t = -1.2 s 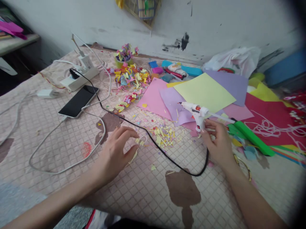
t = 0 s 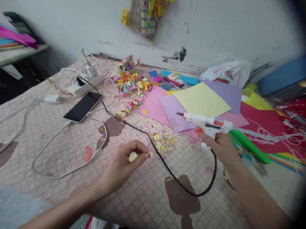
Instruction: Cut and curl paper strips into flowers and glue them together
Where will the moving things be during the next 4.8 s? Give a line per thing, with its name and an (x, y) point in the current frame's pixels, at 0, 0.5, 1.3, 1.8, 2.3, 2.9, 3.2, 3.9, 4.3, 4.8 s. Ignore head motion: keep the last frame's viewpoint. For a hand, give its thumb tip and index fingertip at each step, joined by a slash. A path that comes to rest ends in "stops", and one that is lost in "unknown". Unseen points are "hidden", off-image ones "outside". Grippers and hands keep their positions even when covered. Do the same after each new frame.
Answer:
white hot glue gun: (209, 126) (201, 148) (200, 149) (204, 126) (198, 118) stops
pale yellow looped paper flower: (133, 156) (133, 156) (133, 156) (133, 156) (133, 156) (139, 147) (141, 147) (142, 147) stops
small pale yellow paper piece: (151, 155) (153, 153) (153, 155) (143, 148) (133, 146) (139, 149) (141, 148) (141, 148) hidden hidden
left hand: (149, 153)/(149, 155) (147, 153)/(154, 156) (146, 155)/(154, 157) (137, 149)/(141, 150) (131, 147)/(132, 149) (134, 150)/(136, 151) (136, 149)/(138, 151) (138, 148)/(138, 151) stops
right hand: (199, 134)/(199, 139) (194, 162)/(190, 163) (195, 163)/(194, 166) (194, 132)/(200, 140) (206, 137)/(211, 130) (152, 153)/(142, 150) (153, 155)/(144, 153) (152, 155)/(144, 153) (152, 156)/(146, 155) (152, 156)/(146, 155)

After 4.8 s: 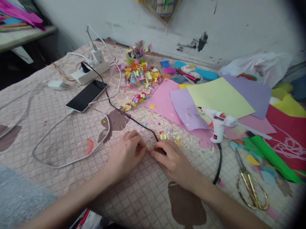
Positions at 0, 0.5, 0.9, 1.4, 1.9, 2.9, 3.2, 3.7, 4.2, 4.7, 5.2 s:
pale yellow looped paper flower: (148, 147) (149, 147) (148, 146) (149, 146) (149, 146) (149, 146) (149, 146) (148, 147) (142, 150) (142, 149) (145, 146)
left hand: (143, 147)/(144, 150) (144, 146)/(145, 149) (144, 147)/(144, 150) (143, 147)/(144, 150) (144, 146)/(145, 149) (144, 148)/(145, 150) (144, 148)/(145, 151) (144, 149)/(145, 149) (135, 148)/(136, 147) (133, 152)/(135, 151) (137, 151)/(141, 147)
right hand: (156, 157)/(150, 155) (157, 158)/(150, 156) (158, 156)/(149, 151) (158, 156)/(149, 151) (158, 156)/(148, 151) (157, 156)/(148, 152) (157, 156)/(148, 153) (162, 152)/(153, 148) (156, 155)/(151, 153) (162, 153)/(158, 156) (151, 142)/(146, 141)

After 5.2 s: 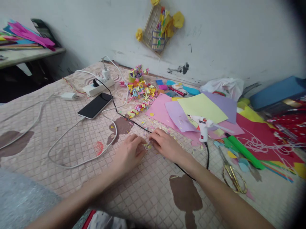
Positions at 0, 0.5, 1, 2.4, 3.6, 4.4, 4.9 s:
pale yellow looped paper flower: (148, 146) (147, 146) (145, 147) (147, 147) (146, 148) (147, 155) (147, 154)
left hand: (143, 150)/(146, 145) (141, 147)/(144, 144) (141, 144)/(143, 143) (145, 151)/(144, 152) (141, 150)/(141, 151) (140, 160)/(140, 162) (142, 158)/(146, 160)
right hand: (154, 142)/(149, 142) (157, 144)/(152, 143) (153, 148)/(150, 149) (152, 148)/(151, 150) (153, 148)/(152, 151) (155, 160)/(150, 158) (153, 161)/(149, 158)

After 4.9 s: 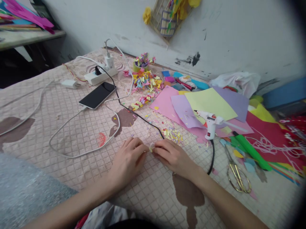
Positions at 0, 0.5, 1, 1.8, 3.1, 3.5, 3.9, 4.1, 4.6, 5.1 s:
right hand: (157, 156)/(152, 153) (157, 156)/(153, 153) (158, 155)/(153, 154) (157, 155)/(153, 154) (161, 155)/(155, 153) (163, 145)/(161, 146) (156, 146)/(152, 149) (156, 146)/(153, 149) (155, 145)/(153, 149) (159, 142)/(157, 143)

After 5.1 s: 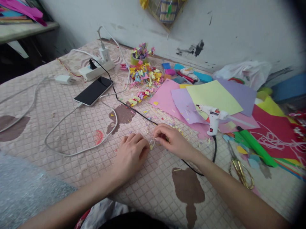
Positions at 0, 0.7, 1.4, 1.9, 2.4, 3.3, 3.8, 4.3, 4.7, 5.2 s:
right hand: (158, 139)/(155, 140) (152, 143)/(151, 147) (180, 119)/(182, 121) (168, 140)/(167, 142) (157, 146)/(150, 142) (157, 146)/(151, 146) (163, 148)/(156, 146) (159, 154)/(153, 154) (159, 154)/(153, 154) (163, 151)/(157, 150)

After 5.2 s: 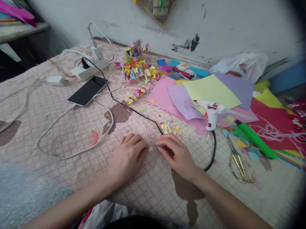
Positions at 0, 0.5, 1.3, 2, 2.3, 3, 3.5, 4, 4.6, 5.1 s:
left hand: (148, 149)/(148, 152) (147, 150)/(148, 152) (147, 150)/(146, 153) (147, 150)/(147, 152) (147, 150)/(146, 152) (140, 151)/(144, 150) (144, 149)/(145, 150) stops
right hand: (161, 149)/(155, 148) (169, 142)/(167, 142) (159, 151)/(151, 150) (157, 153)/(151, 153) (162, 147)/(156, 145) (178, 137)/(178, 137) (185, 135)/(182, 139) (162, 149)/(157, 149) (154, 148)/(150, 150) (155, 148)/(151, 150)

